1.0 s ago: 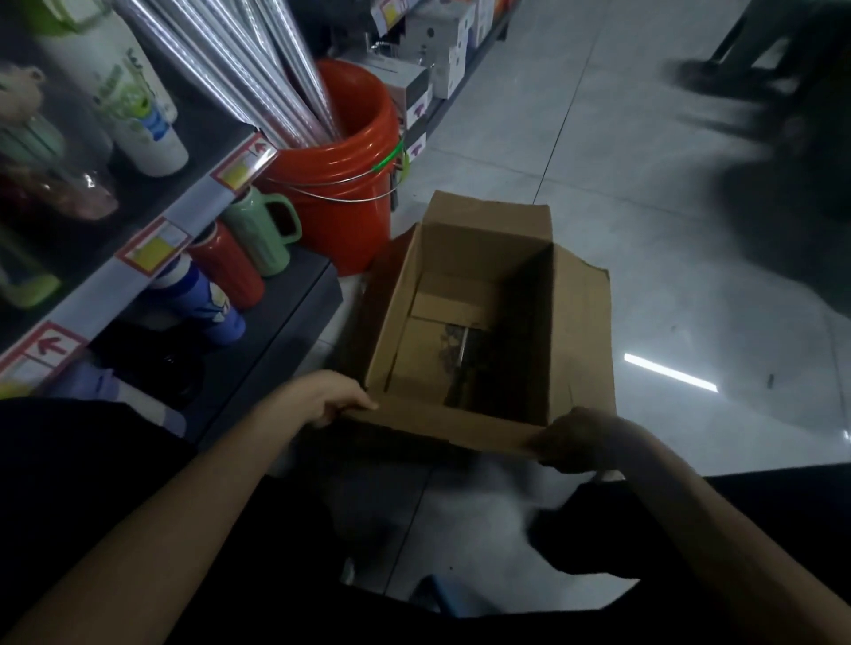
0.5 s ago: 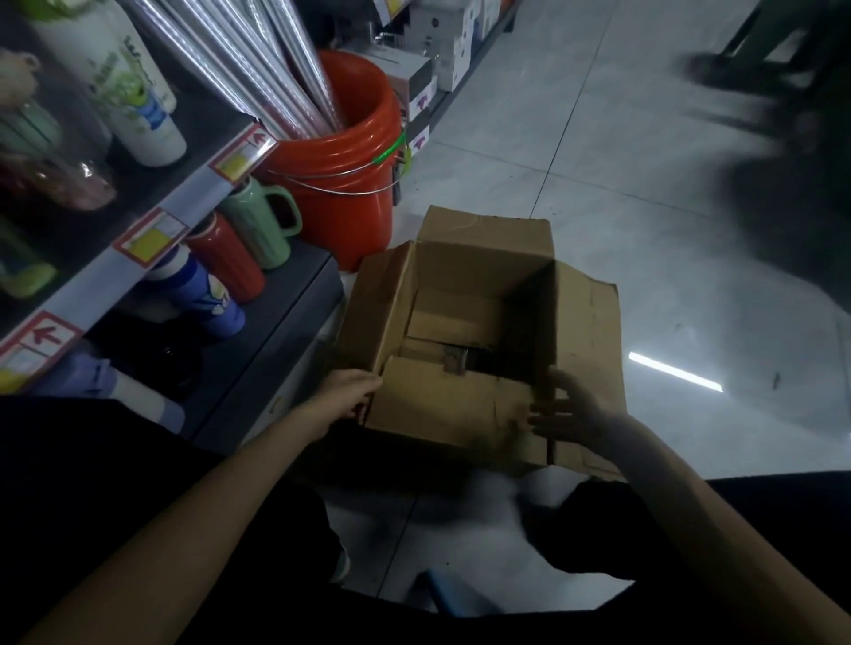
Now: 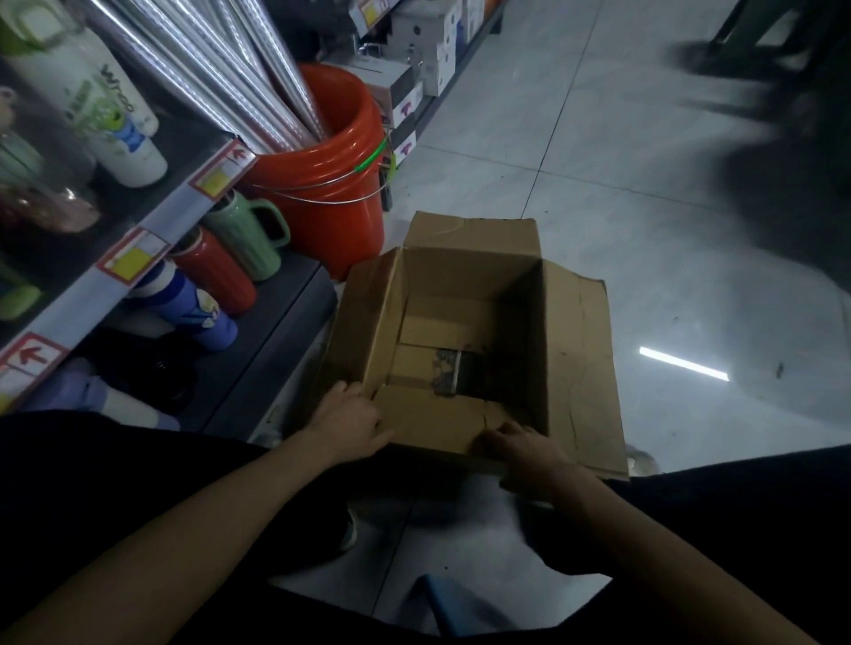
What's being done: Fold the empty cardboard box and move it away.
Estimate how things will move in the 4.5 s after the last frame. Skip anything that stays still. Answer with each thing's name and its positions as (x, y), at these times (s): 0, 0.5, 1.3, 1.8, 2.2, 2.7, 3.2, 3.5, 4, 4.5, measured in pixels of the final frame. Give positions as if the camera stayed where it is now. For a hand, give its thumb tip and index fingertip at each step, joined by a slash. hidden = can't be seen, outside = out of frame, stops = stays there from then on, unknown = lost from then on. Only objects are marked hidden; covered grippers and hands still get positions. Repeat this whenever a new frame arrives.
brown cardboard box: (465, 351) (464, 344) (464, 341) (458, 357) (456, 357) (452, 358) (444, 365) (460, 364) (482, 357) (512, 355)
left hand: (393, 429)/(369, 429) (423, 290)/(408, 262) (396, 208)/(412, 232) (398, 304)/(399, 290) (393, 344)/(389, 310) (331, 402)/(314, 407) (274, 405)/(285, 420) (321, 451)/(321, 444) (373, 380)/(388, 404) (441, 415)/(407, 390)
right hand: (501, 477)/(480, 432) (484, 454)/(469, 433) (494, 471)/(481, 442) (491, 468)/(480, 439) (494, 469)/(480, 434) (465, 446)/(476, 431) (534, 387)/(550, 379) (565, 402)/(609, 402) (608, 382)/(646, 409) (714, 391)/(679, 398)

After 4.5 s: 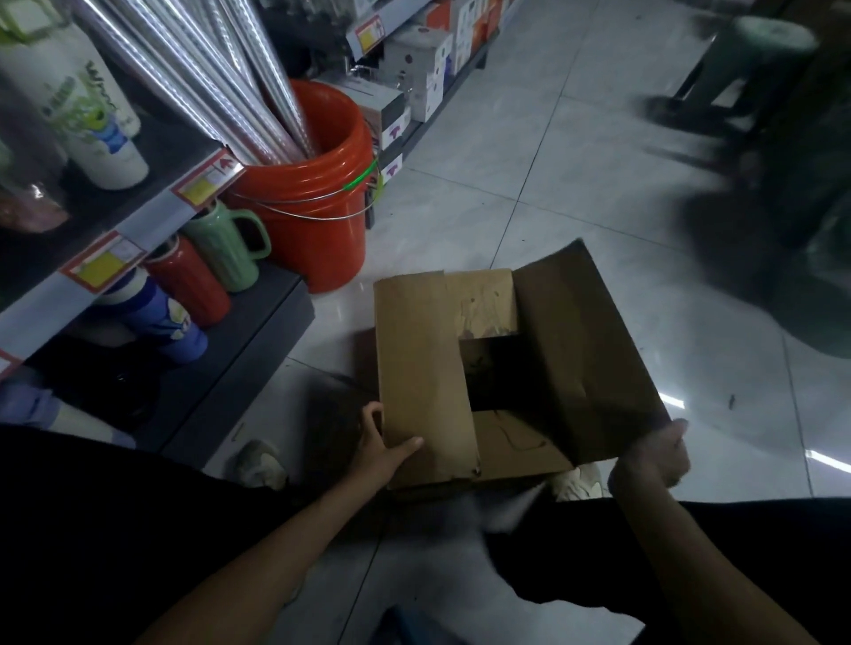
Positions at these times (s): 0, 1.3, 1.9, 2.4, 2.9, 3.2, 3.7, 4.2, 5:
brown cardboard box: (492, 380) (468, 284) outside hidden hidden outside outside outside outside
left hand: (420, 439)/(387, 412) (416, 306)/(401, 301) outside unknown
right hand: (680, 422)/(648, 428) (512, 329)/(532, 319) outside unknown

